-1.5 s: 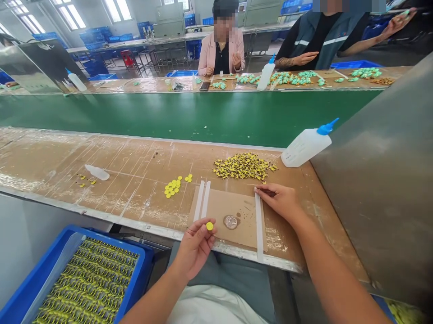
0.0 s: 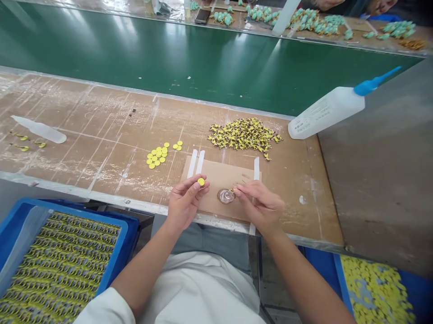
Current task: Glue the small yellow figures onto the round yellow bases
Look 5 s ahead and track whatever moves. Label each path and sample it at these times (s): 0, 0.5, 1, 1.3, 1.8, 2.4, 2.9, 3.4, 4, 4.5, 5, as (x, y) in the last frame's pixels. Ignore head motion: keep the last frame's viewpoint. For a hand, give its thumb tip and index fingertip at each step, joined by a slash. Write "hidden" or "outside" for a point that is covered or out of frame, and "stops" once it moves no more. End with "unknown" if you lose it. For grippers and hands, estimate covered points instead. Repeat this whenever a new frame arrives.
round yellow base: (201, 182) (201, 182) (200, 182) (200, 182) (199, 182) (212, 199) (218, 208) stops
small yellow and black figure: (233, 190) (235, 190) (240, 191) (238, 191) (237, 192) (244, 198) (226, 208) (224, 210) (223, 211) stops
left hand: (201, 185)/(199, 177) (200, 184)/(198, 177) (199, 183)/(198, 176) (199, 184)/(198, 176) (199, 185)/(198, 176) (210, 201)/(210, 192) (217, 211)/(215, 199) (216, 213)/(215, 201) (216, 216)/(216, 203) stops
right hand: (239, 192)/(237, 190) (239, 194)/(239, 192) (244, 194)/(248, 189) (242, 195)/(244, 192) (240, 195)/(240, 192) (252, 198)/(255, 193) (234, 209)/(237, 205) (232, 210)/(235, 208) (230, 211)/(233, 209) (228, 213)/(233, 212) (229, 213)/(231, 214)

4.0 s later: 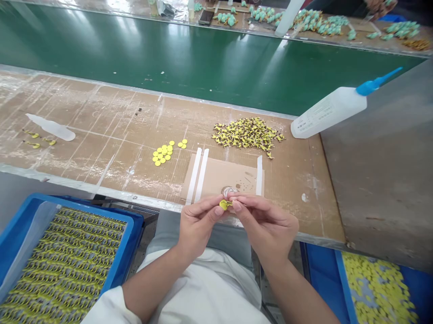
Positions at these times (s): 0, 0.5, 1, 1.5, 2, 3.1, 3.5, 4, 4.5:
round yellow base: (223, 204) (222, 204) (223, 205) (221, 206) (221, 206) (234, 253) (240, 259) (241, 261) (238, 253)
small yellow and black figure: (229, 204) (228, 205) (228, 206) (226, 206) (225, 205) (233, 243) (237, 249) (238, 248) (236, 242)
left hand: (222, 209)/(221, 198) (222, 208)/(219, 198) (223, 210)/(220, 200) (221, 210)/(218, 200) (222, 207)/(219, 200) (235, 269)/(220, 210) (238, 273)/(224, 223) (240, 271)/(210, 212) (237, 265)/(204, 210)
right hand: (236, 205)/(239, 203) (233, 207)/(239, 205) (235, 207)/(238, 207) (231, 205)/(233, 204) (227, 206)/(230, 204) (236, 245)/(237, 237) (237, 249)/(237, 237) (238, 252)/(238, 240) (236, 246)/(238, 234)

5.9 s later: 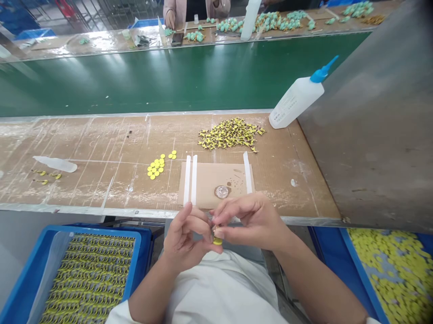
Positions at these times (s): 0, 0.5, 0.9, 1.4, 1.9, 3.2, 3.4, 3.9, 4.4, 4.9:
round yellow base: (217, 242) (214, 241) (205, 230) (204, 223) (205, 229) (212, 244) (214, 245) (218, 252) stops
small yellow and black figure: (215, 233) (213, 230) (207, 220) (209, 219) (212, 225) (220, 240) (222, 241) (221, 242) stops
left hand: (222, 253)/(187, 204) (219, 253)/(181, 201) (203, 229)/(200, 188) (201, 216)/(207, 194) (201, 225)/(206, 204) (214, 242)/(206, 217) (215, 246)/(208, 218) (220, 254)/(205, 228) (214, 254)/(196, 224) (211, 251)/(188, 217)
right hand: (216, 236)/(216, 225) (216, 233)/(213, 220) (208, 223)/(208, 215) (209, 224)/(213, 220) (216, 232)/(211, 228) (224, 243)/(218, 251) (226, 244)/(220, 250) (222, 241)/(218, 240) (215, 240)/(212, 239) (214, 244)/(214, 240)

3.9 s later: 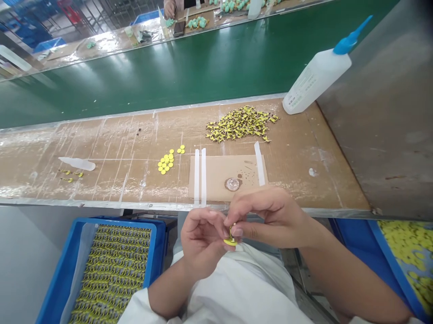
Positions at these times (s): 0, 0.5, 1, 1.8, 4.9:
round yellow base: (230, 242) (229, 242) (231, 244) (237, 230) hidden
small yellow and black figure: (232, 233) (228, 235) (229, 234) (245, 230) hidden
left hand: (233, 245)/(215, 219) (226, 244)/(206, 215) (223, 241)/(198, 209) (245, 241)/(233, 220) (147, 172)/(132, 159)
right hand: (233, 232)/(230, 230) (226, 231)/(223, 230) (226, 234)/(226, 231) (257, 246)/(250, 230) (264, 138)/(263, 140)

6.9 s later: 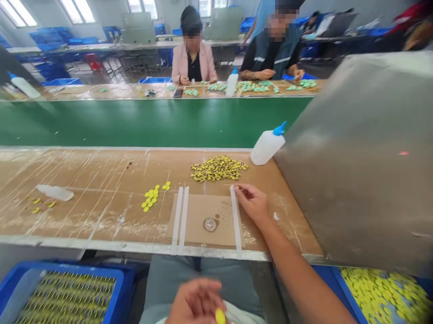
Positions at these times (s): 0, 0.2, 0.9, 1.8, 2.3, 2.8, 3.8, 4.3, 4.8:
round yellow base: (220, 316) (181, 236) (187, 215) (186, 216) (185, 215) (185, 216) (199, 237) stops
small yellow and black figure: (235, 186) (226, 202) (217, 220) (215, 219) (216, 219) (214, 219) (204, 234) stops
left hand: (214, 305)/(214, 279) (181, 241)/(180, 232) (186, 220)/(184, 211) (185, 219)/(183, 211) (185, 219)/(183, 211) (185, 219)/(183, 210) (198, 239)/(199, 229) stops
right hand: (236, 189)/(233, 187) (228, 205)/(229, 199) (220, 223)/(219, 219) (220, 223)/(216, 220) (223, 221)/(218, 217) (220, 224)/(215, 219) (210, 234)/(210, 229) (211, 240)/(209, 235) (209, 238)/(207, 236)

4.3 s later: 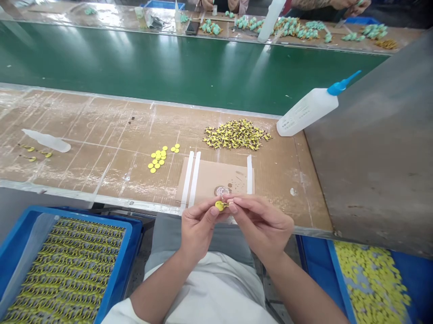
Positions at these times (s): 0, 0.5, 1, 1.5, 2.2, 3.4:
round yellow base: (219, 205) (219, 205) (220, 206) (220, 207) (229, 242) (235, 247)
small yellow and black figure: (226, 204) (225, 204) (225, 206) (224, 207) (229, 233) (232, 237)
left hand: (217, 207)/(218, 198) (218, 208)/(218, 198) (219, 207)/(219, 199) (221, 210)/(219, 200) (236, 259)/(216, 208) (239, 258)/(211, 210)
right hand: (232, 208)/(234, 203) (231, 207)/(233, 204) (230, 208)/(233, 205) (229, 208)/(229, 203) (230, 236)/(231, 227) (232, 238)/(231, 229)

